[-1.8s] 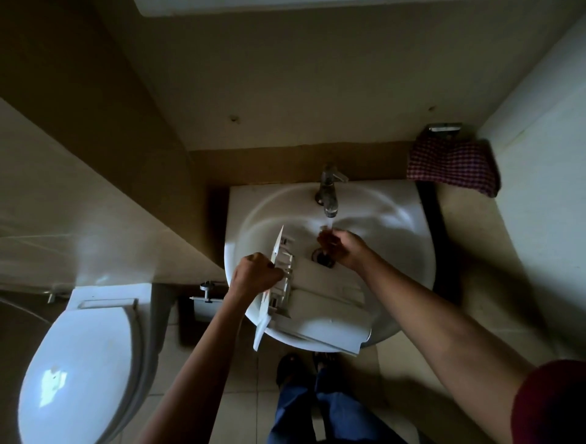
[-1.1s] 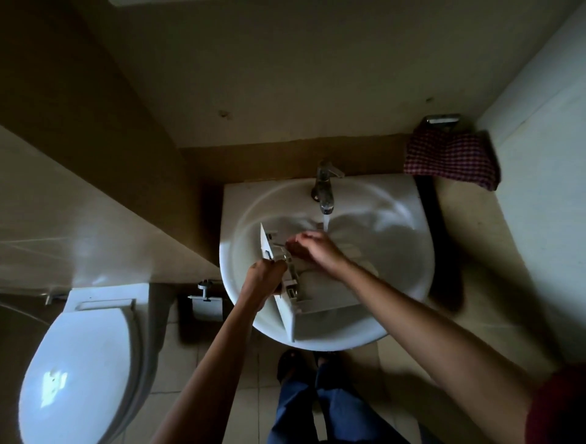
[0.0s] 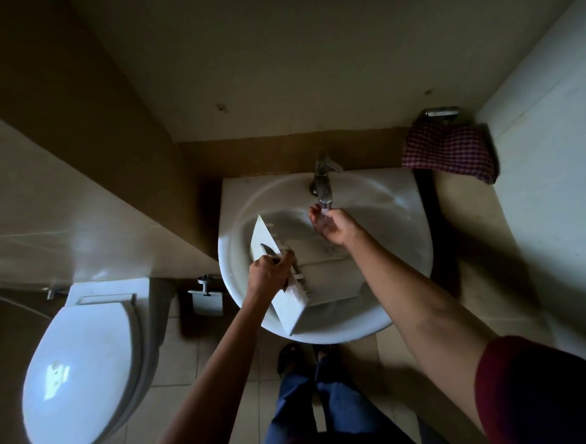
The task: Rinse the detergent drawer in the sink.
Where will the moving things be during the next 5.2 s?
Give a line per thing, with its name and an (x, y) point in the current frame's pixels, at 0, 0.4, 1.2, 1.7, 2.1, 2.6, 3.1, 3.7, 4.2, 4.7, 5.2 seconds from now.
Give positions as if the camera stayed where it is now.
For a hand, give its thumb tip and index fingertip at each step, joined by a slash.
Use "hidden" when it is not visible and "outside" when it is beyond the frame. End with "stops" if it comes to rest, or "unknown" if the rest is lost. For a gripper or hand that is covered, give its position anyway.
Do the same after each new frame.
left hand: (291, 250)/(291, 277) (289, 249)/(287, 268) (287, 251)/(286, 270) (276, 247)/(289, 266) (273, 242)/(287, 264) (284, 246)/(287, 260) (288, 249)/(286, 264) stops
right hand: (322, 213)/(313, 210) (297, 241)/(292, 233) (292, 248)/(286, 239) (320, 211)/(313, 207) (280, 251)/(277, 240) (318, 247)/(310, 249) (323, 213)/(319, 212) (303, 271)/(298, 253) (346, 269)/(345, 251) (323, 211)/(317, 210) (338, 221)/(332, 223)

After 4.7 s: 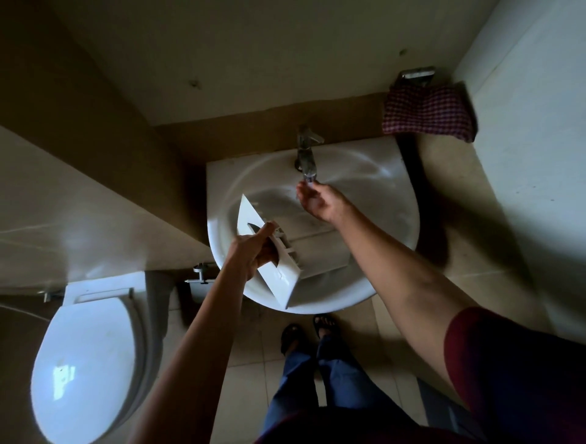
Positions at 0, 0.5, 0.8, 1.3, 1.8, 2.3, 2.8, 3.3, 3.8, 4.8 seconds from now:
white plastic detergent drawer: (299, 248) (299, 246) (298, 247) (295, 250) (297, 247) (299, 247) (297, 250) (297, 249) (301, 249) (306, 225)
left hand: (277, 224)/(276, 236) (276, 224)/(275, 238) (277, 225)/(275, 237) (274, 224)/(275, 239) (274, 222)/(276, 238) (274, 223)/(277, 238) (275, 223)/(278, 237) (275, 227)/(277, 238) (271, 218)/(277, 234) (295, 199)/(270, 204)
right hand: (310, 185)/(303, 185) (325, 195)/(318, 196) (310, 228)/(305, 215) (285, 225)/(284, 222) (312, 201)/(311, 203) (310, 188)/(303, 185) (295, 231)/(284, 231) (298, 253)/(291, 234) (335, 231)/(340, 217) (346, 191)/(346, 204)

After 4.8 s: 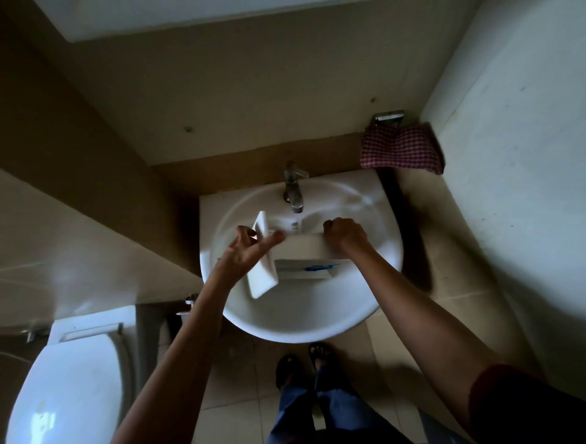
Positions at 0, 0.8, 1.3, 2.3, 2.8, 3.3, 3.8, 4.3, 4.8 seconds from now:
white plastic detergent drawer: (295, 255) (294, 248) (294, 250) (294, 249) (303, 246) (292, 252) (276, 257) (270, 260) (273, 266)
left hand: (283, 230)/(259, 236) (272, 227)/(256, 236) (269, 246)/(271, 235) (265, 253)/(273, 239) (272, 250)/(267, 238) (272, 232)/(257, 235) (261, 236)/(238, 239) (253, 238)/(229, 243) (253, 234)/(229, 249)
right hand: (331, 220)/(332, 233) (310, 208)/(306, 210) (298, 216)/(298, 211) (307, 255)/(309, 235) (282, 264)/(279, 239) (333, 239)/(333, 232) (316, 213)/(308, 220) (300, 218)/(297, 220) (290, 221)/(280, 224)

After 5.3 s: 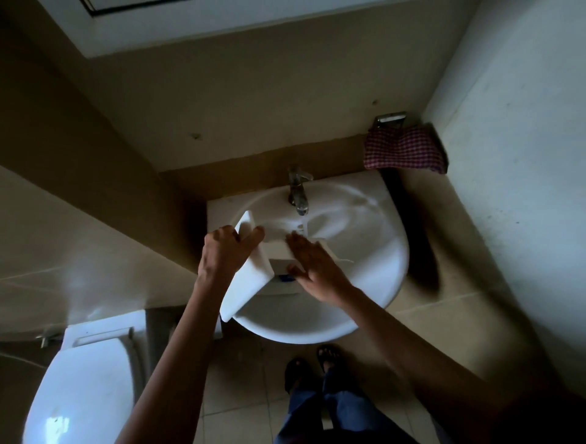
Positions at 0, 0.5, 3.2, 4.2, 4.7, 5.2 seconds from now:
white plastic detergent drawer: (277, 264) (271, 276) (262, 282) stops
left hand: (260, 227)/(238, 247) (274, 267)/(232, 241) (253, 248)/(226, 248) (256, 254)/(225, 252) (255, 251)/(231, 246) (259, 252)/(229, 245)
right hand: (289, 264)/(291, 234) (314, 253)/(311, 236) (263, 286)/(242, 266) (294, 275)/(289, 262) (266, 288)/(250, 272) (307, 218)/(301, 217)

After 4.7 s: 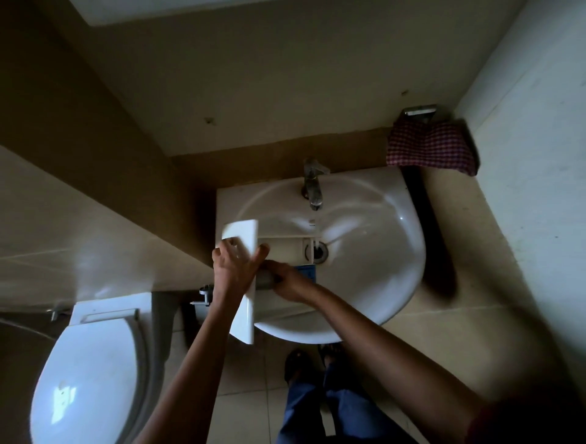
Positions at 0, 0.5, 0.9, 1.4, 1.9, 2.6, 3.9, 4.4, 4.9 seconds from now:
left hand: (264, 245)/(239, 239) (269, 249)/(238, 237) (257, 240)/(240, 250) (253, 235)/(235, 241) (258, 233)/(237, 245) (264, 233)/(235, 243) (262, 246)/(231, 245) (263, 252)/(228, 244) (270, 265)/(228, 272)
right hand: (273, 285)/(257, 266) (320, 214)/(313, 212) (304, 225)/(297, 223) (253, 236)/(241, 244) (261, 253)/(256, 265) (268, 265)/(261, 267) (259, 287)/(252, 284) (277, 298)/(259, 282) (324, 219)/(317, 217)

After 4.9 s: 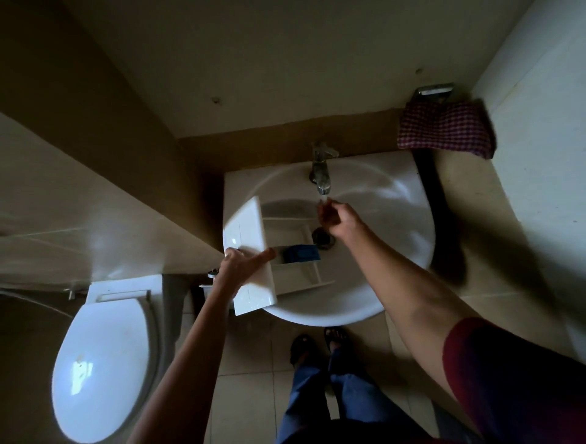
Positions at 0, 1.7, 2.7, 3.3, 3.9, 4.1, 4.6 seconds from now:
white plastic detergent drawer: (278, 255) (276, 254) (289, 246) (287, 241) (293, 238) (285, 232) (286, 234)
left hand: (277, 248)/(235, 254) (273, 245)/(247, 251) (276, 252)/(287, 246) (276, 245)/(281, 236) (283, 236)/(285, 230) (278, 233)/(283, 229) (275, 231)/(281, 233)
right hand: (331, 204)/(325, 202) (272, 283)/(262, 283) (332, 201)/(324, 195) (311, 189)/(301, 187) (286, 201)/(290, 175) (283, 238)/(276, 208) (328, 246)/(318, 247)

